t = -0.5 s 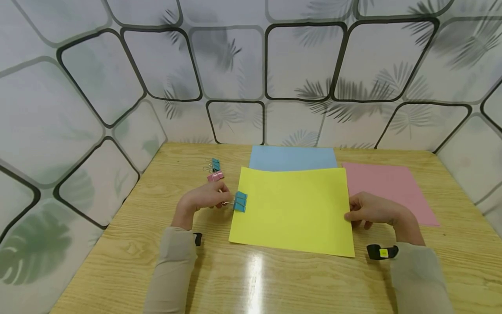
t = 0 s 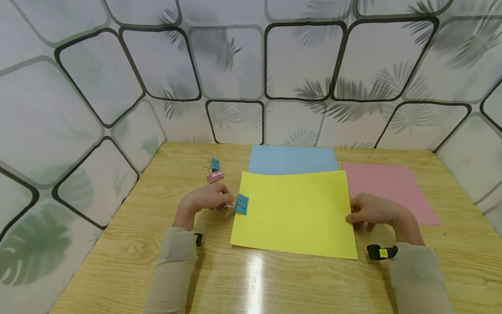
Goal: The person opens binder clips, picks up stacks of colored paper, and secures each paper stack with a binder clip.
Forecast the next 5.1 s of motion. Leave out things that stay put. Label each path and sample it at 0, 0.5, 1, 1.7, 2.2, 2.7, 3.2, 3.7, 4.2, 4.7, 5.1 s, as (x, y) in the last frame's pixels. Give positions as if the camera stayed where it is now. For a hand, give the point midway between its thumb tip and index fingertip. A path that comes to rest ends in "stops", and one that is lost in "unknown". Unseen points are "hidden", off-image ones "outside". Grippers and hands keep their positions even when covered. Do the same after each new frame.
yellow paper stack: (294, 213) (296, 217) (295, 219) (296, 224) (296, 227) (298, 230) stops
teal binder clip: (242, 204) (243, 207) (243, 209) (244, 213) (243, 217) (244, 222) stops
left hand: (231, 201) (232, 203) (232, 204) (232, 206) (232, 210) (235, 216) (236, 219) (236, 219) (236, 214) stops
right hand: (347, 222) (350, 223) (351, 227) (354, 233) (354, 236) (355, 238) (355, 238) (357, 240) stops

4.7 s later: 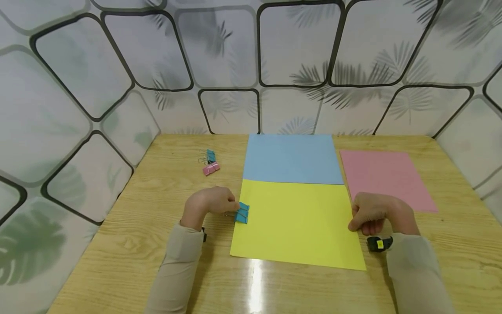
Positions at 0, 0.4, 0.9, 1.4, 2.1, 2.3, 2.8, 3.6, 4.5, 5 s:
left hand: (232, 208) (234, 208) (231, 197) (225, 192) (224, 189) (223, 189) (222, 189) (207, 181) (196, 152) (198, 155)
right hand: (356, 229) (358, 229) (349, 215) (332, 190) (311, 164) (308, 159) (303, 161) unknown

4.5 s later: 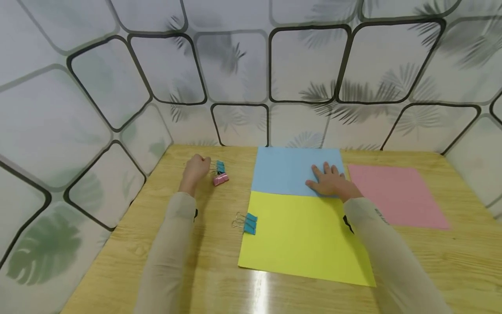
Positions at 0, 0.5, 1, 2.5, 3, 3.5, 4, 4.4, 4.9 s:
teal binder clip: (220, 167) (222, 167) (219, 165) (211, 144) (211, 140) (207, 146) stops
left hand: (208, 162) (209, 164) (209, 162) (207, 153) (209, 147) (211, 151) stops

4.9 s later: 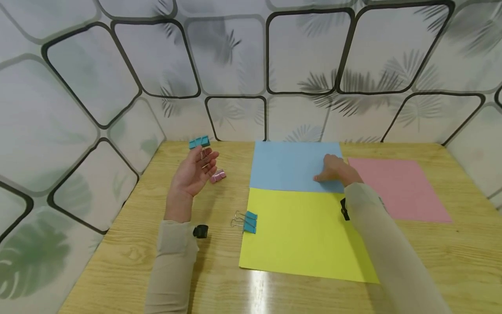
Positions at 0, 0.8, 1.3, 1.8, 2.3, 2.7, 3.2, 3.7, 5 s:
teal binder clip: (199, 142) (199, 143) (198, 143) (196, 143) (198, 144) (202, 143) (200, 141) (203, 140) (212, 143)
blue paper stack: (298, 167) (298, 167) (298, 167) (298, 167) (297, 167) (302, 166) (304, 165) (310, 156) hidden
right hand: (320, 170) (319, 170) (319, 169) (323, 163) (333, 159) (340, 162) (341, 154) (350, 146) unknown

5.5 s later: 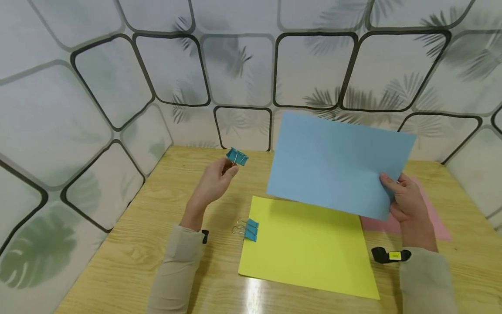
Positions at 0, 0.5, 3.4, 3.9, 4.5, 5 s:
teal binder clip: (237, 157) (250, 167) (263, 182) (263, 175) (261, 167) (256, 159)
left hand: (238, 166) (249, 177) (254, 185) (255, 177) (253, 168) (247, 155)

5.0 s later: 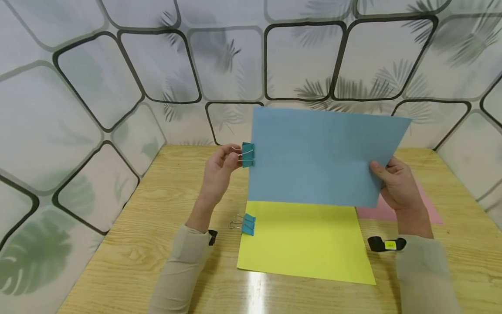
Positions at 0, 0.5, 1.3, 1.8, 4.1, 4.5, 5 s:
left hand: (239, 151) (236, 150) (239, 152) (241, 154) stops

